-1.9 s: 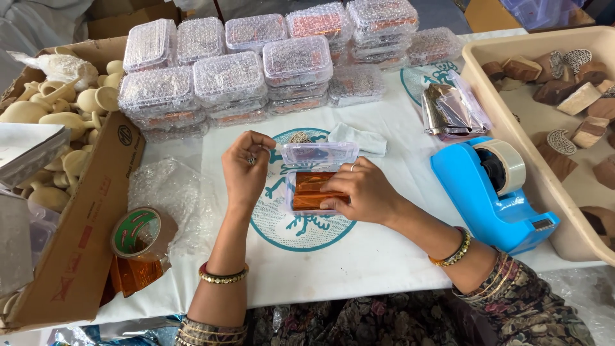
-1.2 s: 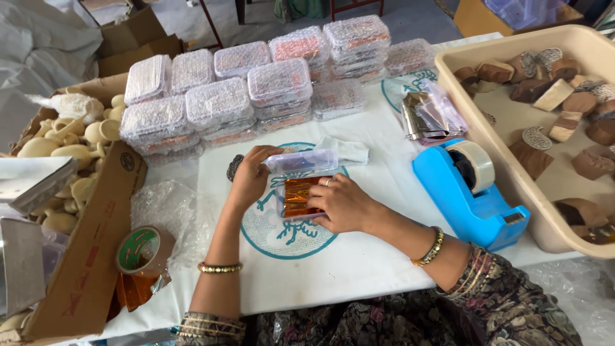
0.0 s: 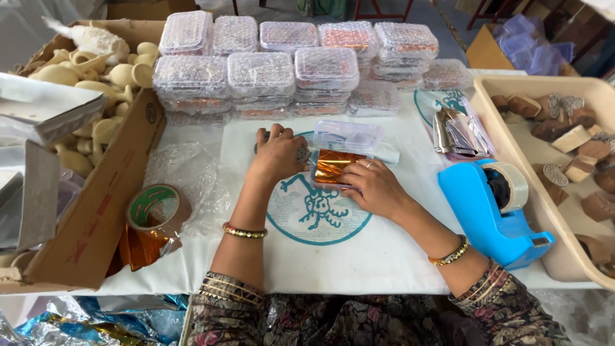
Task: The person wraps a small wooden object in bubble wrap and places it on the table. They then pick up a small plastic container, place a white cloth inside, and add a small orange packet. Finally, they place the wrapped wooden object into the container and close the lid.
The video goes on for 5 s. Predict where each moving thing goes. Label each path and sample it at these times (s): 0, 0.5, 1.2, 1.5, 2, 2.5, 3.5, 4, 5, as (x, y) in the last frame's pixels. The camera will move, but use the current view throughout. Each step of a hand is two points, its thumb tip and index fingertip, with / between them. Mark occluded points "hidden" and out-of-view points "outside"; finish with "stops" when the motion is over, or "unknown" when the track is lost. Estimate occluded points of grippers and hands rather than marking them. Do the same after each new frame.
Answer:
clear plastic hinged container: (342, 156) (295, 135) (311, 123) (343, 124) (368, 121) (359, 106) stops
orange foil sheet: (335, 166) (297, 146) (312, 139) (343, 137) (355, 127) stops
small white cloth: (385, 153) hidden hidden hidden hidden hidden (336, 128) (352, 127) (372, 115)
heart-shaped carved wooden block: hidden hidden hidden hidden hidden hidden (329, 141) (342, 137) (355, 132)
left hand: (306, 170)/(303, 146) (304, 171)/(297, 144) (305, 165)/(299, 142) (310, 130)/(317, 89) (321, 159)/(328, 138) (308, 159)/(310, 117) (342, 158)/(336, 117) (350, 153)/(331, 107) (354, 152)/(349, 118)
right hand: (344, 194)/(343, 183) (336, 154)/(330, 144) (347, 142)/(346, 130) (356, 136)/(357, 127) (369, 134)/(369, 128) (366, 145)/(362, 132) (347, 146)/(336, 124) (364, 137)/(355, 119) (379, 131)/(373, 114)

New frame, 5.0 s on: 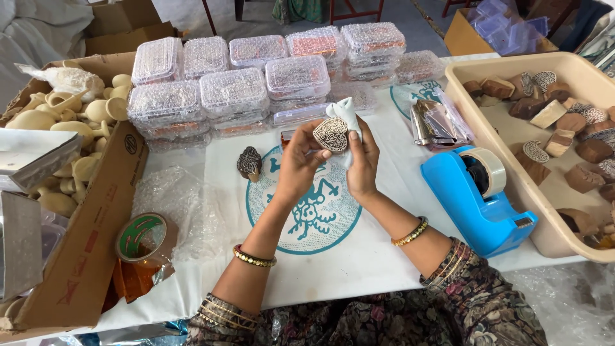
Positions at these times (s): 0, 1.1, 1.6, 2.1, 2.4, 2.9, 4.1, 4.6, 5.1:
small white cloth: (346, 117) (329, 135) (324, 137) (321, 131) (327, 140) (323, 141) (295, 152) (336, 125) (322, 150)
heart-shaped carved wooden block: (331, 136) (314, 147) (316, 150) (312, 148) (296, 172) (308, 185) stops
dark carved wooden block: (249, 163) (249, 163) (249, 163) (249, 163) (249, 163) (251, 164) (286, 145) (328, 152) (305, 136)
left hand: (333, 155)/(323, 122) (318, 144)/(316, 131) (327, 151)/(311, 120) (318, 152)/(301, 122) (303, 162)/(304, 146) (258, 145)/(253, 141) (291, 140)/(289, 129) (343, 160)/(324, 131) (309, 143)/(294, 112)
right hand: (355, 132)/(347, 115) (331, 146)/(328, 124) (330, 146)/(322, 129) (330, 145)/(321, 127) (337, 138)/(330, 127) (333, 140)/(327, 127) (307, 170)/(301, 143) (346, 138)/(330, 129) (328, 149)/(313, 147)

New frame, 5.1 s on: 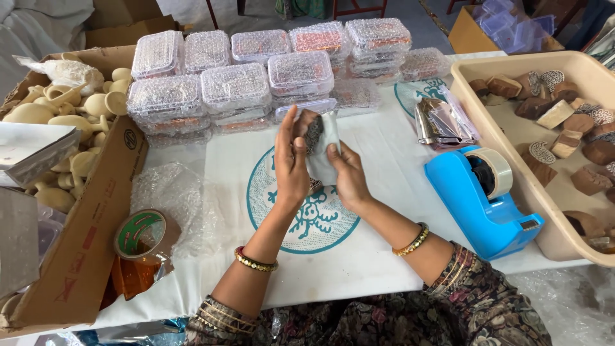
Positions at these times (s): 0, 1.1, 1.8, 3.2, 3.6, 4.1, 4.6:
clear plastic hinged container: (307, 110) (307, 110) (307, 110) (307, 110) (307, 110) (307, 110) (325, 124)
small white cloth: (326, 146) (335, 141) (327, 144) (351, 131) (342, 139) (367, 143) (390, 156)
dark carved wooden block: (309, 132) (326, 141) (301, 129) (338, 150) (317, 144) (277, 136) (342, 133)
left hand: (313, 139)/(298, 108) (328, 154)/(324, 121) (315, 141)/(296, 119) (345, 159)/(340, 133) (321, 151)/(301, 114) (277, 134)/(259, 111) (292, 133)/(290, 124)
right hand: (332, 145)/(317, 143) (352, 132)/(332, 129) (344, 139)/(328, 135) (356, 137)/(345, 116) (341, 142)/(329, 125) (363, 149)/(366, 127) (336, 147)/(339, 116)

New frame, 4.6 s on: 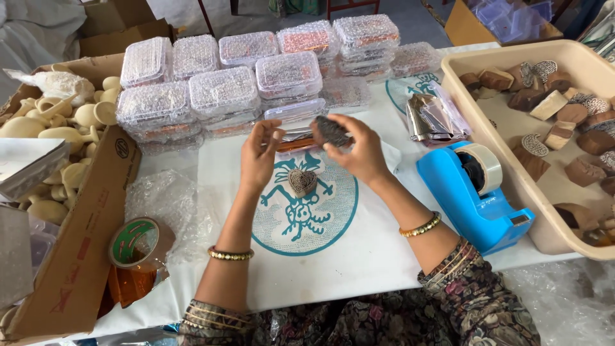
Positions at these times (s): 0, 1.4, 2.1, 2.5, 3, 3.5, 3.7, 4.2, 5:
clear plastic hinged container: (297, 130) (289, 129) (292, 130) (280, 129) (277, 125) (285, 128) (286, 132) (273, 131) (262, 130)
orange foil sheet: (297, 143) (299, 138) (300, 138) (288, 137) (285, 137) (295, 138) (292, 140) (289, 144) (276, 140)
heart-shaped carved wooden block: (303, 182) (303, 182) (303, 182) (303, 182) (303, 182) (303, 182) (300, 183) (305, 144) (288, 143)
dark carved wooden block: (331, 133) (338, 139) (337, 139) (314, 131) stops
left hand: (282, 135)/(280, 125) (305, 156)/(302, 157) (306, 156)/(308, 158) (308, 158)/(309, 154) (308, 160)/(308, 155) (295, 151)/(299, 146) (288, 152)/(291, 155) (284, 148)/(288, 140) (274, 146)/(278, 132)
right hand: (326, 147)/(328, 115) (336, 150)/(338, 126) (334, 151)/(336, 126) (311, 140)/(316, 120) (306, 141)/(317, 132) (308, 180)/(309, 168) (306, 205)/(294, 175) (296, 154)/(299, 132) (284, 147)/(288, 121)

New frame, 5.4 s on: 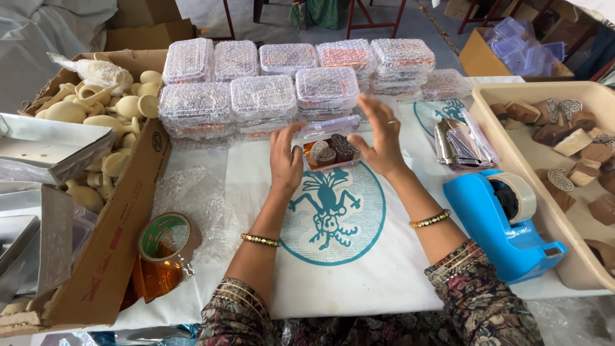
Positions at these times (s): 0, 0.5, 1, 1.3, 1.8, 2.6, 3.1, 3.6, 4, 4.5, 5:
clear plastic hinged container: (330, 145) (330, 152) (329, 155) (329, 157) (328, 156) (327, 150) (325, 151) (325, 153) (317, 151) (315, 150) (309, 155)
left hand: (295, 150)/(301, 129) (324, 167)/(316, 154) (319, 178)/(314, 151) (317, 180)/(314, 149) (316, 180)/(313, 150) (307, 161)/(310, 155) (305, 163)/(312, 147) (310, 162)/(314, 146) (292, 160)/(279, 143) (296, 152)/(280, 149) (293, 153)/(277, 148)
right hand: (347, 132)/(358, 100) (340, 170)/(343, 152) (342, 178)/(334, 146) (342, 181)/(334, 146) (342, 180)/(334, 145) (334, 176)/(337, 147) (328, 173)/(332, 149) (331, 173)/(332, 151) (326, 177)/(322, 152) (319, 178)/(320, 153) (310, 183)/(314, 161)

